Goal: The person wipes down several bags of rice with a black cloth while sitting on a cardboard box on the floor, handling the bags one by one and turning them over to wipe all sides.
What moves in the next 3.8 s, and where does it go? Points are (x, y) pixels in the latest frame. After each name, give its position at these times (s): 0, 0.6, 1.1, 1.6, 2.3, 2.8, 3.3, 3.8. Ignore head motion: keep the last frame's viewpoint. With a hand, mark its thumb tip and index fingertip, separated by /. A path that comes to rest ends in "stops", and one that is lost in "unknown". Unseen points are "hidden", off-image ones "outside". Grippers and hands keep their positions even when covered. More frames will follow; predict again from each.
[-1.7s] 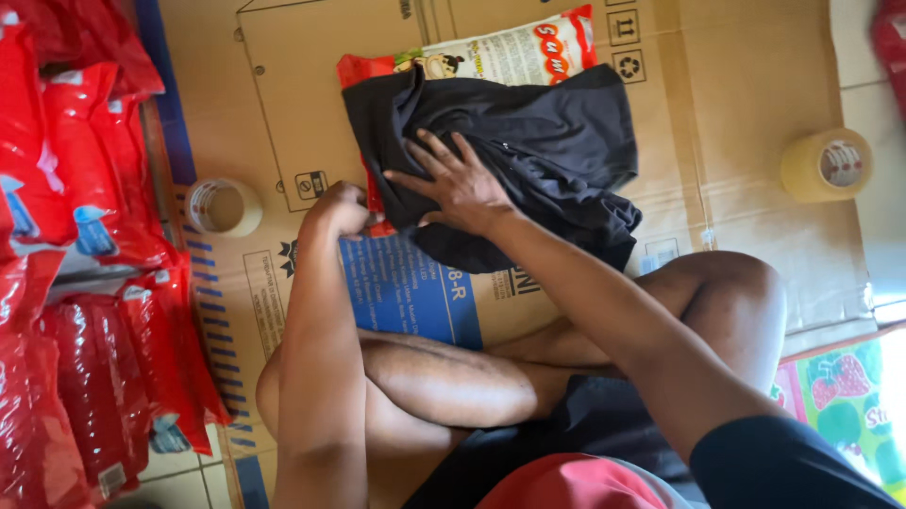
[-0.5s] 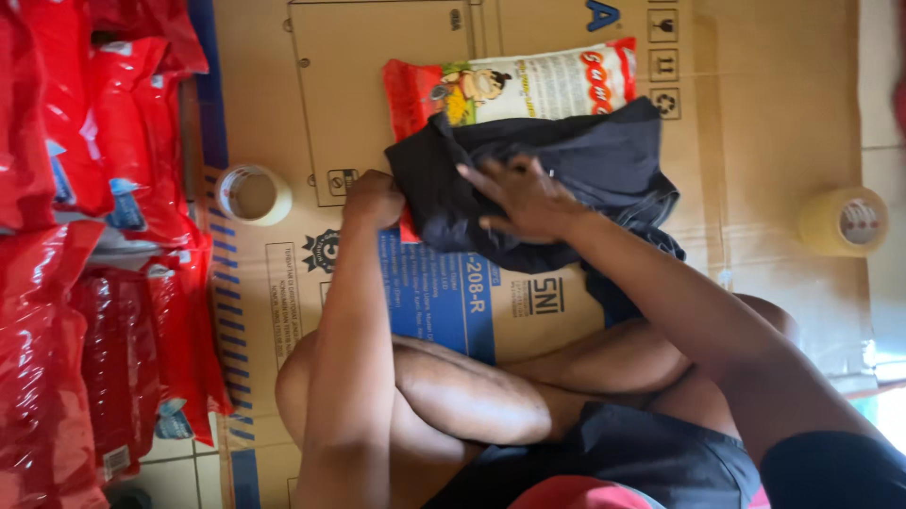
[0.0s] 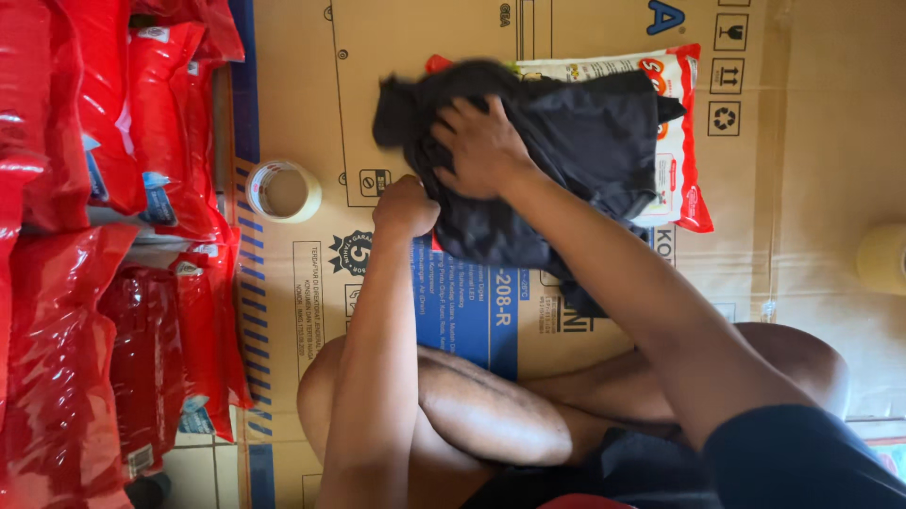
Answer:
black cloth: (524, 170) (611, 153) (648, 159) (641, 150) (636, 213) (626, 194) (582, 154) (637, 168)
left hand: (425, 204)/(423, 199) (425, 212)/(424, 222) (482, 196)/(445, 213) (480, 193)/(442, 208) (480, 199)/(441, 203) (472, 199)/(440, 205) (453, 215)/(431, 218) (469, 226)/(449, 221)
right hand: (437, 173)/(435, 131) (582, 57)/(614, 67) (670, 80)/(691, 110) (666, 52)/(673, 50) (693, 153)/(698, 179) (551, 169)/(580, 159) (525, 112)/(542, 71) (594, 135)/(644, 103)

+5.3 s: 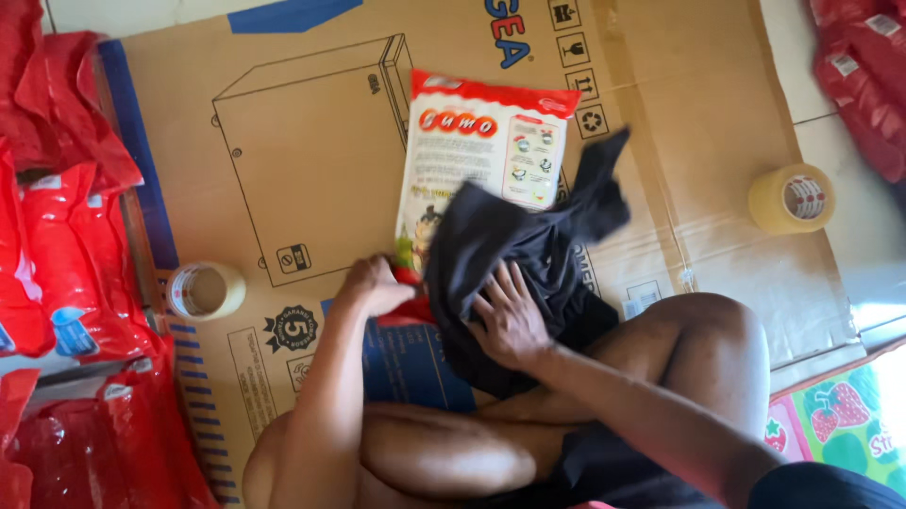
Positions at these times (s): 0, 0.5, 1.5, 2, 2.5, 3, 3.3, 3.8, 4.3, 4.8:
black cloth: (517, 276) (488, 206) (515, 252) (476, 175) (540, 199) (557, 268) (562, 261) (543, 173) (549, 151) (561, 279)
red and white Sumo rice bag: (478, 198) (477, 211) (484, 211) (482, 214) (471, 212) (481, 211) (482, 216) (474, 219) (481, 218) (475, 213)
left hand: (423, 292)/(396, 279) (437, 306)/(405, 295) (440, 322)/(423, 300) (452, 321)/(425, 290) (455, 321)/(430, 294) (454, 328)/(426, 292) (458, 329)/(431, 293) (456, 323)/(426, 287) (450, 327)/(437, 285) (441, 334)/(423, 306)
right hand: (474, 311)/(472, 277) (423, 208)/(416, 162) (465, 309)/(472, 267) (418, 176)/(407, 135) (526, 207)/(554, 185) (539, 266)/(564, 267) (540, 229)/(566, 228) (516, 124)/(555, 136) (524, 111)/(554, 123) (508, 321)/(534, 287)

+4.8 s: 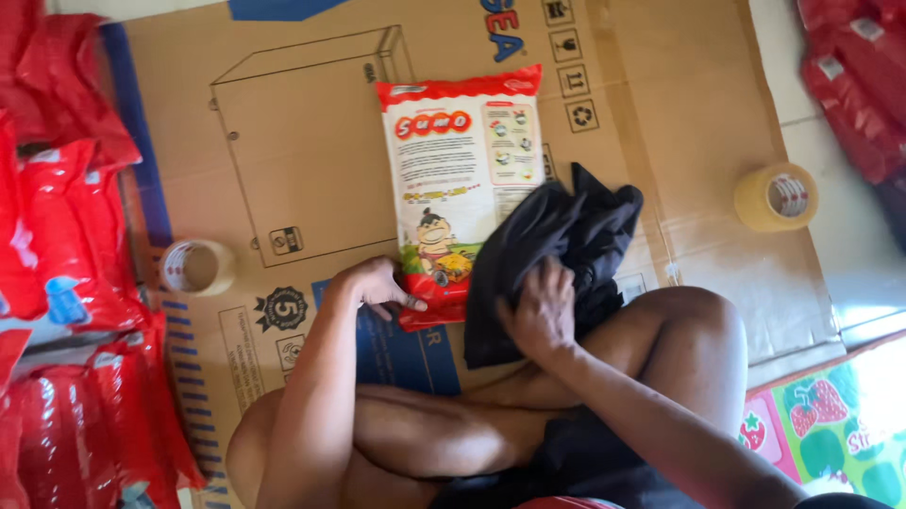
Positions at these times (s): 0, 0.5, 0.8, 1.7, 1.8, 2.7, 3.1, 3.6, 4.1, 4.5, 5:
black cloth: (552, 262) (459, 182) (461, 144) (483, 242) (478, 240) (530, 245) (560, 225) (503, 257) (553, 236) (489, 232) (518, 258)
left hand: (434, 310)/(417, 286) (429, 319)/(408, 310) (419, 316)/(408, 311) (410, 343)/(404, 329) (406, 338)/(403, 330) (406, 339)/(404, 330) (415, 306)/(409, 306) (397, 309)/(399, 308) (408, 296)/(408, 292) (405, 286)/(409, 282) (370, 267)/(375, 271)
right hand: (499, 302)/(526, 270) (395, 191)/(397, 135) (388, 149)/(404, 105) (438, 318)/(410, 283) (427, 321)/(406, 282) (549, 291)/(525, 250) (545, 259)/(527, 247) (470, 341)/(454, 321) (588, 191)/(594, 191) (429, 278)/(414, 253) (463, 336)/(477, 324)

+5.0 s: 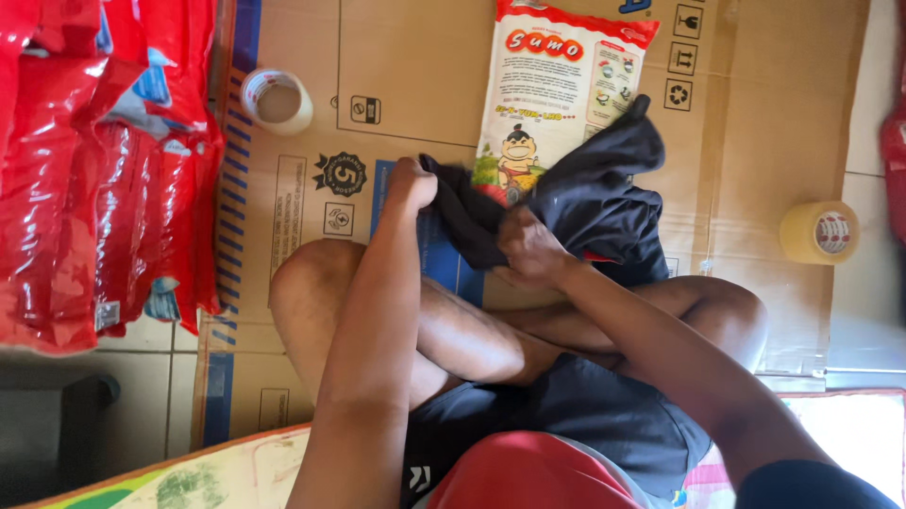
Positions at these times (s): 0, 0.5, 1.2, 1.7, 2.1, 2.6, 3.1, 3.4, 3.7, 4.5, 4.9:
black cloth: (573, 205) (611, 159) (642, 197) (607, 196) (661, 206) (595, 158) (572, 141) (567, 163) (563, 176) (570, 118) (568, 54)
left hand: (425, 171)/(425, 179) (460, 219)/(455, 216) (473, 239)/(463, 226) (465, 242)/(460, 230) (469, 233)/(453, 223) (461, 220)/(458, 216) (463, 211)/(459, 213) (450, 213)/(442, 203) (440, 208)/(438, 216) (501, 196)/(474, 185) (499, 197)/(482, 192)
right hand: (494, 263)/(510, 256) (555, 167)/(555, 155) (653, 220)/(660, 213) (538, 258)/(516, 250) (723, 203)/(718, 206) (520, 189)/(507, 147) (491, 175)/(480, 152) (477, 232)/(469, 211) (484, 260)/(484, 251) (493, 150)/(511, 114) (480, 53)/(511, 49)

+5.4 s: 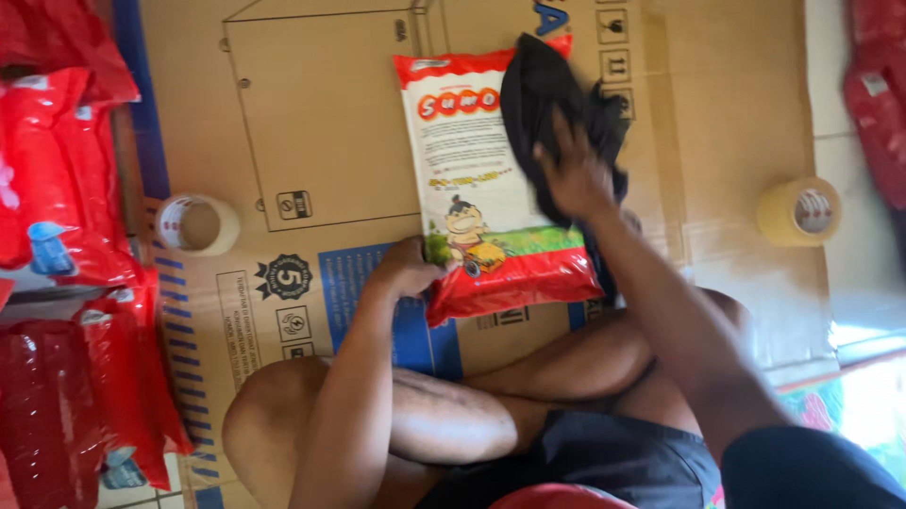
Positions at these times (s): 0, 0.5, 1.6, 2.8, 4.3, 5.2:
black cloth: (563, 127) (536, 269) (538, 256) (511, 140) (540, 133) (529, 235)
left hand: (455, 271)/(439, 255) (439, 263)/(426, 248) (433, 281)/(430, 275) (461, 293)/(441, 283) (465, 293)/(450, 284) unknown
right hand: (538, 149)/(556, 113) (454, 315)/(445, 279) (518, 296)/(504, 252) (409, 142)/(402, 102) (505, 108)/(545, 72) (520, 263)/(537, 207)

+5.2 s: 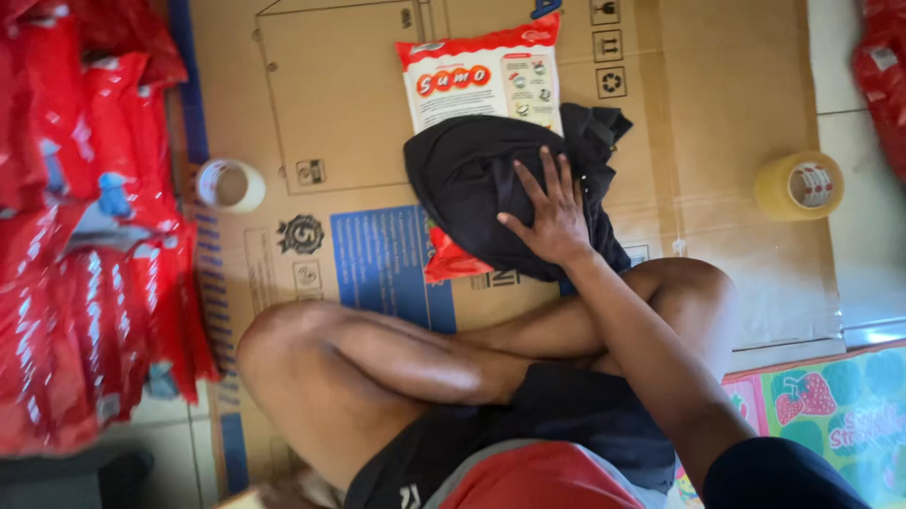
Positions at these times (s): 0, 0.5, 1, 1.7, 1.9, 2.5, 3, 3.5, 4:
black cloth: (510, 191) (511, 191) (503, 101) (514, 213) (554, 191) (504, 74) (495, 54) (556, 174) (562, 196)
right hand: (501, 217)/(517, 164) (491, 203)/(517, 150) (432, 84)/(447, 43) (510, 248)/(500, 195) (531, 220)/(559, 191) (422, 59)/(451, 32) (461, 53)/(483, 20) (538, 189)/(567, 187) (514, 256)/(575, 204)

